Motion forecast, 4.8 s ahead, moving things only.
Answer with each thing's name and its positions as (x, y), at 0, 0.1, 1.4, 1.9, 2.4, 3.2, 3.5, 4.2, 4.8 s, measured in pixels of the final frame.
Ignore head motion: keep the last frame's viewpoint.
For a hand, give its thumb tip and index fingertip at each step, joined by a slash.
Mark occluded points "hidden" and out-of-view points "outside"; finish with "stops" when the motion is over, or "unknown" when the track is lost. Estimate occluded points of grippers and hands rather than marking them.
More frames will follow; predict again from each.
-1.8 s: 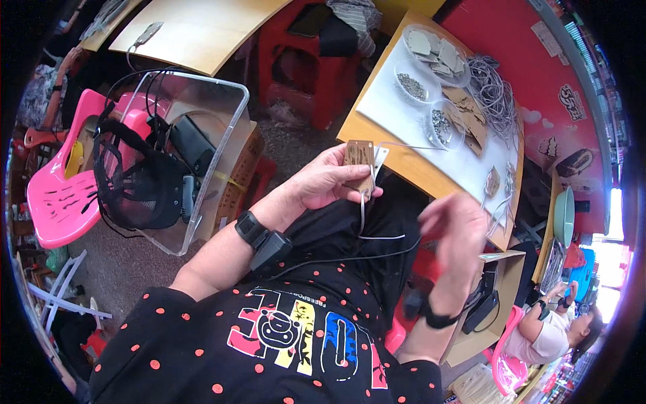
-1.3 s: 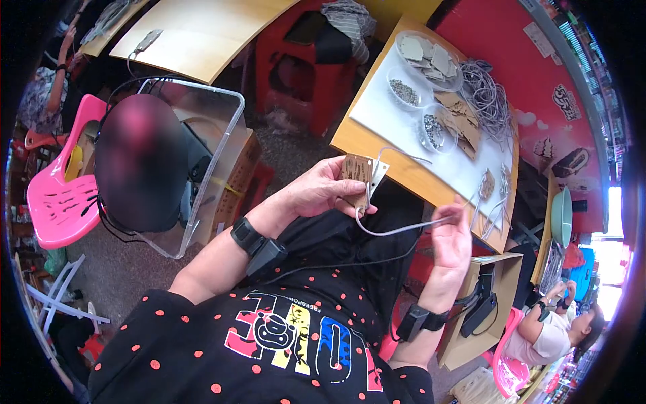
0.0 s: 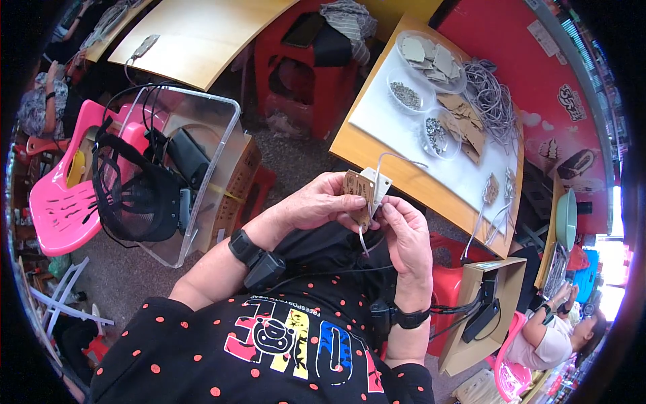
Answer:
left hand: (361, 199)/(376, 192) (361, 199)/(376, 194) (364, 196)/(374, 190) (361, 192)/(371, 184) (363, 194)/(373, 185) (367, 196)/(374, 190) (370, 202)/(376, 196) (370, 200)/(377, 195) (371, 208)/(376, 203)
right hand: (387, 206)/(377, 199) (384, 207)/(377, 199) (384, 206)/(378, 197) (379, 201)/(376, 196) (373, 198)/(372, 196) (379, 203)/(381, 200) (380, 205)/(385, 204) (382, 210)/(386, 204) (382, 212)/(386, 207)

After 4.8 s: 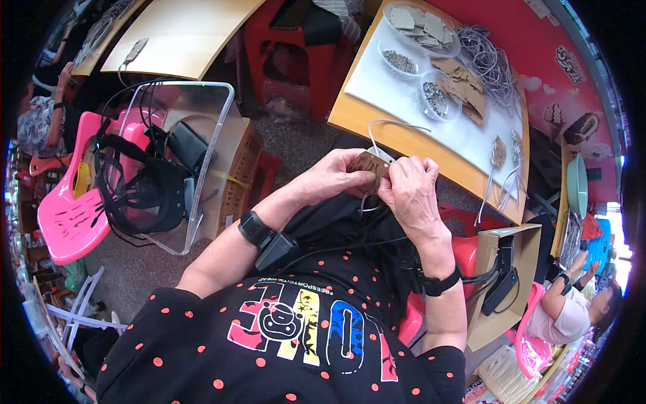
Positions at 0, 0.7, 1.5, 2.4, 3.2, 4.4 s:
grey cord: (376, 162) (380, 182) (376, 179) (374, 174) (384, 171) (382, 180)
left hand: (376, 176)/(381, 171) (373, 167)/(381, 161) (370, 165)/(378, 157) (366, 159)/(376, 151) (371, 166)/(377, 161) (369, 160)/(377, 152)
right hand: (387, 180)/(391, 174) (406, 173)/(405, 169) (381, 179)/(380, 171) (379, 171)/(381, 163) (410, 175)/(408, 174) (378, 186)/(375, 191)

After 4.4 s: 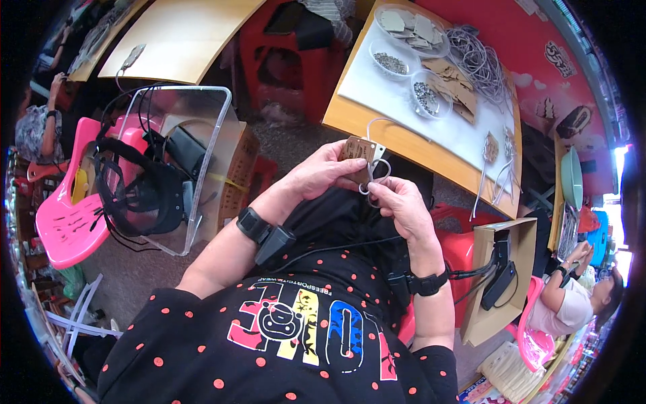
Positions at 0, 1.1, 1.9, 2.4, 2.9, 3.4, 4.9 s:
brown and white tag pair: (360, 159) (370, 178) (370, 175) (367, 182) (382, 174) (380, 160) (369, 121)
grey cord: (376, 178) (389, 168) (372, 159) (402, 148) (429, 162) (465, 162) (388, 164)
left hand: (363, 158)/(371, 151) (368, 177)/(378, 167) (368, 185)/(374, 170) (363, 172)/(368, 158) (367, 162)/(369, 155) (373, 166)/(386, 161) (365, 136)/(372, 129)
right hand: (373, 184)/(370, 189) (480, 173)/(487, 164) (399, 177)/(404, 177) (399, 153)/(395, 149) (438, 160)/(429, 152) (512, 165)/(503, 144) (402, 235)/(388, 229)

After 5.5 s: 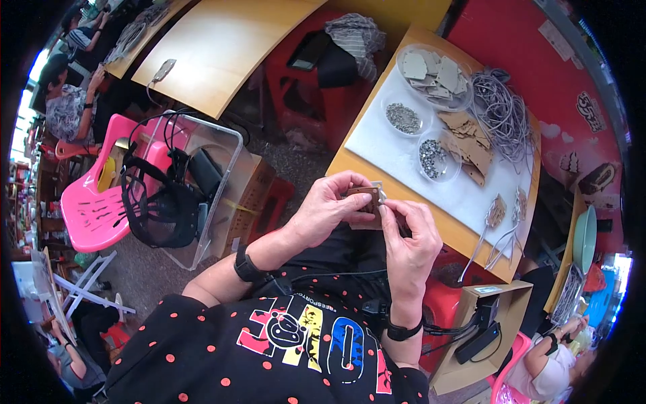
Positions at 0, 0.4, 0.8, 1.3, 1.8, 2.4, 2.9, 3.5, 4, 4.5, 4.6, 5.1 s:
brown and white tag pair: (365, 200) (366, 199) (376, 204) (351, 206) (366, 241) (365, 259) (364, 237) (357, 244) (358, 246) stops
grey cord: (382, 202) (382, 201) (385, 206) (377, 227) (397, 228) (400, 224) (382, 231) (389, 247) (376, 231) stops
left hand: (366, 195)/(373, 190) (372, 203)/(377, 197) (372, 218)/(377, 210) (363, 229)/(367, 222) (361, 244)/(363, 238) (371, 227)/(374, 238) (358, 198)/(370, 209) (359, 210)/(366, 217) (360, 219)/(371, 222) (362, 231)/(366, 230) stops
right hand: (387, 210)/(392, 204) (386, 209)/(392, 203) (387, 215)/(391, 209) (383, 226)/(380, 223) (449, 205)/(447, 200) (479, 173)/(476, 169) (419, 231)/(395, 230) (459, 234)/(456, 221) (388, 242)/(386, 233) (381, 244)/(376, 239) stops

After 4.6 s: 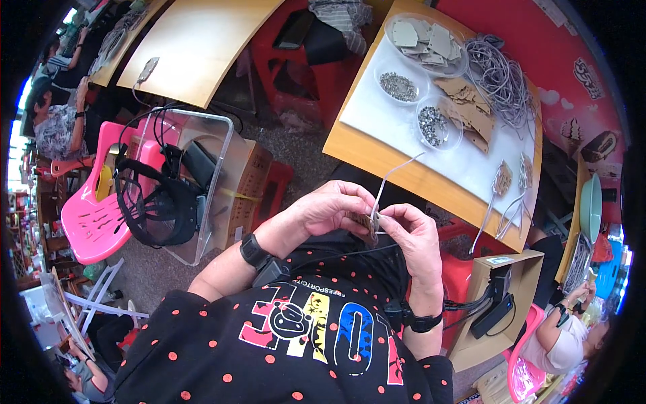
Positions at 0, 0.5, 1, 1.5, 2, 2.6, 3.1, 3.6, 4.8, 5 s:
left hand: (367, 206)/(372, 204) (369, 208)/(372, 207) (367, 207)/(370, 207) (367, 207)/(369, 205) (370, 210)/(378, 200) (367, 203)/(373, 189) (368, 203)/(373, 186) (368, 202)/(369, 184) stops

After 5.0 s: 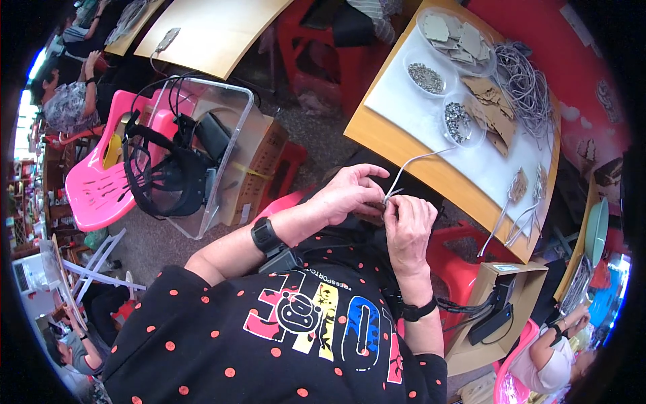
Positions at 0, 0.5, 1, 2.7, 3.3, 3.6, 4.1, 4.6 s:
brown and white tag pair: (378, 209) (377, 217) (374, 223) (367, 243) (357, 234) (381, 243) (379, 239) (359, 248)
grey cord: (391, 190) (395, 193) (392, 199) (419, 220) (405, 219) (400, 232) (410, 248) (384, 258)
left hand: (383, 194)/(385, 177) (383, 196)/(387, 178) (384, 201)/(391, 183) (393, 220)/(393, 224) (377, 218)/(385, 213) (360, 279)/(391, 206) (363, 242)/(378, 234) (366, 260)/(383, 244)
right hand: (390, 205)/(393, 200) (400, 207)/(399, 199) (394, 215)/(394, 208) (520, 187)/(518, 189) (391, 237)/(390, 221) (407, 230)/(404, 225) (415, 260)/(411, 245) (378, 267)/(386, 256)

